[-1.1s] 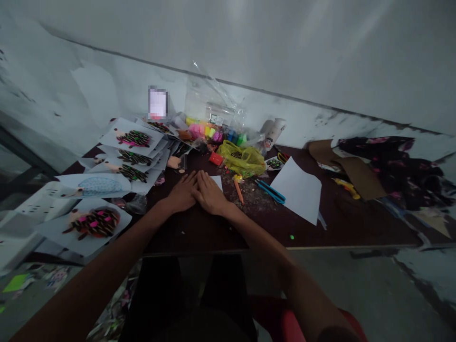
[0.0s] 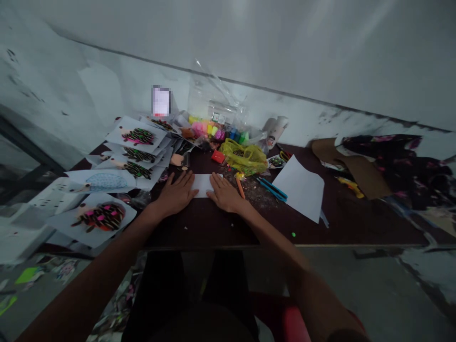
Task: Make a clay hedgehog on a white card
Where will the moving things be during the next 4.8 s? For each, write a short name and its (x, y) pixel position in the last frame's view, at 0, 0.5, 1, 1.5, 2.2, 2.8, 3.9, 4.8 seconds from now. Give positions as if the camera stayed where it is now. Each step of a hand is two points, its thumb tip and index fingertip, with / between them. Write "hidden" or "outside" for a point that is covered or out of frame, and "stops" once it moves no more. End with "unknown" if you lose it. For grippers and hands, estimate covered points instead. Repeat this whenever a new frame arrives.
small white card: (203, 185) (203, 185) (203, 185) (204, 185) (208, 172) (205, 176) stops
left hand: (194, 189)/(194, 176) (192, 190)/(192, 176) (193, 189)/(193, 175) (195, 186)/(194, 174) (202, 167)/(201, 170) (196, 171)/(196, 172) (208, 176)/(211, 171) (211, 180)/(210, 170)
right hand: (205, 191)/(208, 177) (194, 193)/(202, 174) (201, 189)/(209, 175) (219, 178)/(216, 170) (222, 166)/(223, 171) (235, 166)/(233, 167) (234, 173)/(236, 174) (260, 180)/(261, 176)

